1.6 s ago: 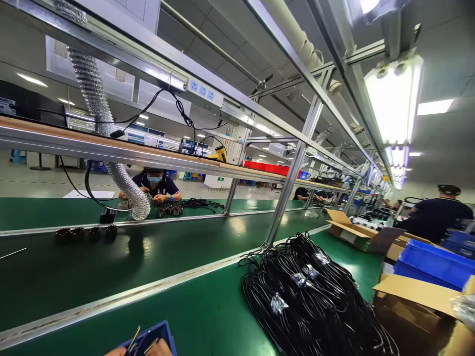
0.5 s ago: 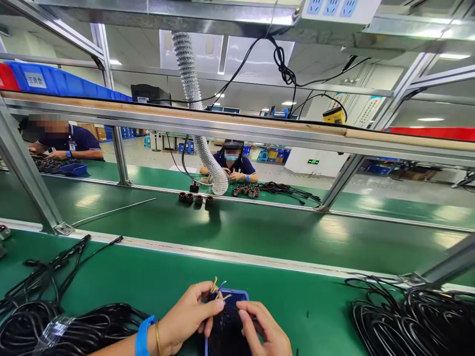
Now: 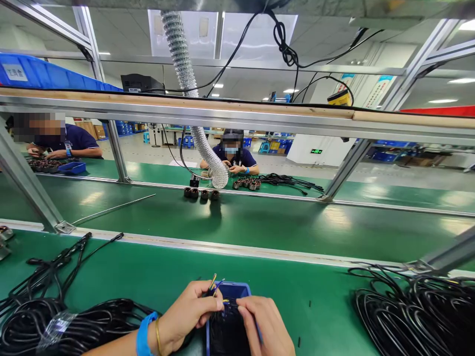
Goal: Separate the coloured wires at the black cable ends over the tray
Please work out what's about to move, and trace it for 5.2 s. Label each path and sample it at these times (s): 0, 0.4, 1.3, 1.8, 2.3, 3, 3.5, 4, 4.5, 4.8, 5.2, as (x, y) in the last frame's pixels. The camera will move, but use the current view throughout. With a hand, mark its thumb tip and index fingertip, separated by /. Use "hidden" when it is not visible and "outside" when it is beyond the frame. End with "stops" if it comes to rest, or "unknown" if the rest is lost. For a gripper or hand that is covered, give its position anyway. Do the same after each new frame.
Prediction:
black cable end with coloured wires: (212, 294) (213, 296) (216, 302) stops
left hand: (224, 304)/(218, 306) (226, 308)/(220, 311) (234, 313)/(227, 323) (235, 318)/(226, 327) (235, 318)/(222, 326) (236, 320)/(226, 326) (236, 320)/(226, 326) (235, 316)/(227, 323) (236, 317)/(229, 323) (237, 324)/(228, 326) (226, 326)/(225, 315)
right hand: (243, 311)/(235, 306) (242, 313)/(235, 309) (246, 313)/(237, 304) (246, 317)/(235, 307) (243, 317)/(233, 307) (246, 311)/(238, 305) (245, 314)/(236, 308) (249, 313)/(235, 296) (247, 320)/(229, 302) (245, 313)/(230, 300) (238, 312)/(233, 302)

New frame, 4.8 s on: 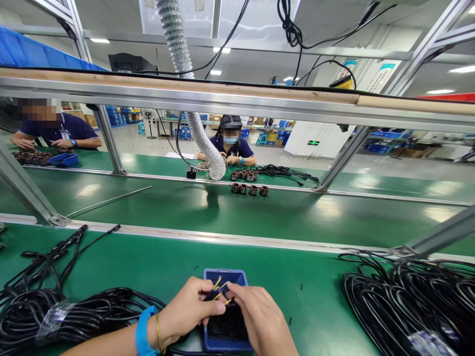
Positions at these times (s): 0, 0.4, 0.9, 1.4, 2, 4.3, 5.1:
black cable end with coloured wires: (215, 293) (214, 291) (212, 286) (217, 289) (215, 289) (212, 283) (217, 291)
left hand: (233, 308)/(224, 310) (222, 310)/(221, 301) (222, 302)/(213, 290) (221, 304)/(216, 300) (219, 299)/(214, 300) (226, 297)/(214, 299) (223, 303)/(217, 305)
right hand: (241, 299)/(227, 287) (234, 298)/(230, 289) (232, 333)/(231, 341) (221, 301)/(218, 306) (236, 293)/(228, 296) (216, 294)/(222, 307) (232, 294)/(230, 292)

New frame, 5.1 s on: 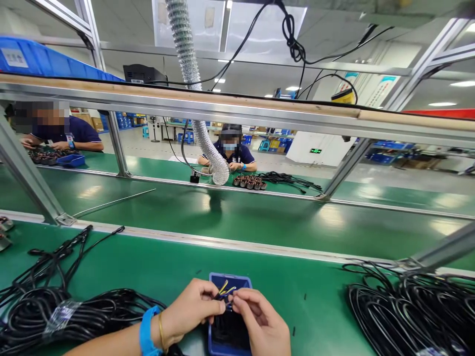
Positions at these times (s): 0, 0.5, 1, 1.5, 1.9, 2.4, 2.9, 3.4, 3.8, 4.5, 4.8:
black cable end with coloured wires: (220, 296) (216, 290) (216, 287) (218, 287) (215, 289) (216, 291) (217, 291) (216, 290) (216, 291) (218, 294) (218, 295)
left hand: (227, 308)/(221, 310) (217, 311)/(216, 298) (222, 285)/(221, 295) (225, 293)/(219, 301) (224, 302)/(221, 305) (229, 303)/(220, 306) (227, 300)/(218, 308) (228, 302)/(219, 310) (229, 301)/(218, 309) (227, 308)/(220, 313) (228, 310)/(220, 313)
right hand: (235, 300)/(233, 297) (227, 305)/(224, 304) (227, 312)/(225, 319) (227, 305)/(221, 311) (237, 293)/(232, 292) (237, 301)/(230, 295) (235, 296)/(227, 293) (235, 297)/(225, 294) (237, 301)/(223, 293) (239, 298)/(234, 302) (236, 299)/(233, 302)

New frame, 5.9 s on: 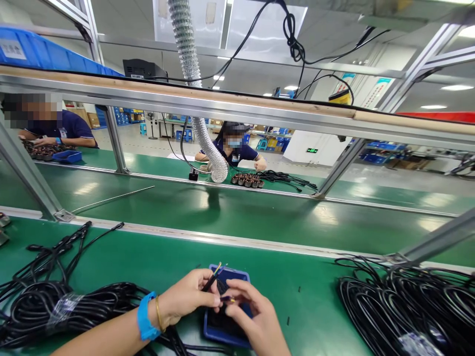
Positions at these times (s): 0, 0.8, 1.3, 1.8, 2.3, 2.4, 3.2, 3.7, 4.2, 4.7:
black cable end with coloured wires: (212, 284) (219, 285) (220, 288) (220, 288) (221, 289) (221, 288) (220, 290) (220, 290) (220, 289) (217, 286)
left hand: (226, 304)/(218, 295) (228, 285)/(220, 294) (228, 292)/(221, 297) (228, 292)/(222, 299) (228, 292)/(222, 301) (229, 292)/(224, 301) (225, 297)/(222, 301) (227, 299)/(223, 304) (227, 299)/(223, 303) (220, 295)/(220, 290)
right hand: (234, 295)/(229, 288) (230, 289)/(222, 290) (237, 284)/(233, 289) (235, 287)/(230, 293) (234, 285)/(228, 287) (232, 285)/(227, 288) (234, 287)/(229, 287) (232, 287)/(228, 292) (231, 288)/(227, 299) (230, 295)/(222, 293)

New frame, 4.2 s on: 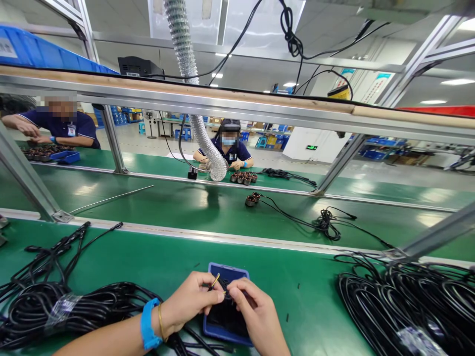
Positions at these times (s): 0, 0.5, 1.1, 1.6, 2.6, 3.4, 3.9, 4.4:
black cable end with coloured wires: (219, 288) (216, 284) (219, 340) (221, 284) (220, 288) (224, 292) stops
left hand: (226, 297)/(222, 302) (219, 293)/(219, 288) outside/(218, 349) (223, 294)/(224, 293) (222, 290)/(217, 292) (229, 296)/(221, 301) (229, 298)/(222, 302) (231, 298)/(225, 299)
right hand: (229, 286)/(226, 297) (229, 293)/(221, 291) (230, 302)/(225, 299) (231, 289)/(225, 295) (237, 290)/(234, 295) (239, 288)/(233, 290) (238, 289)/(232, 293) (233, 286)/(229, 290)

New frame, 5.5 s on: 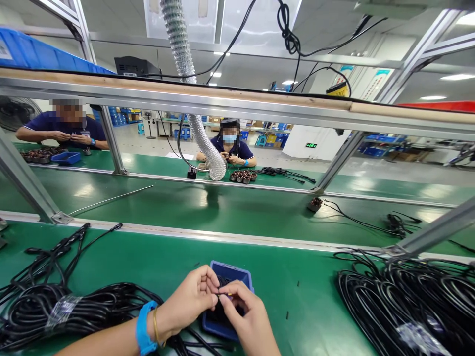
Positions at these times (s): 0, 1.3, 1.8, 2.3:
bundle of black cables: (62, 311) hidden outside (157, 213)

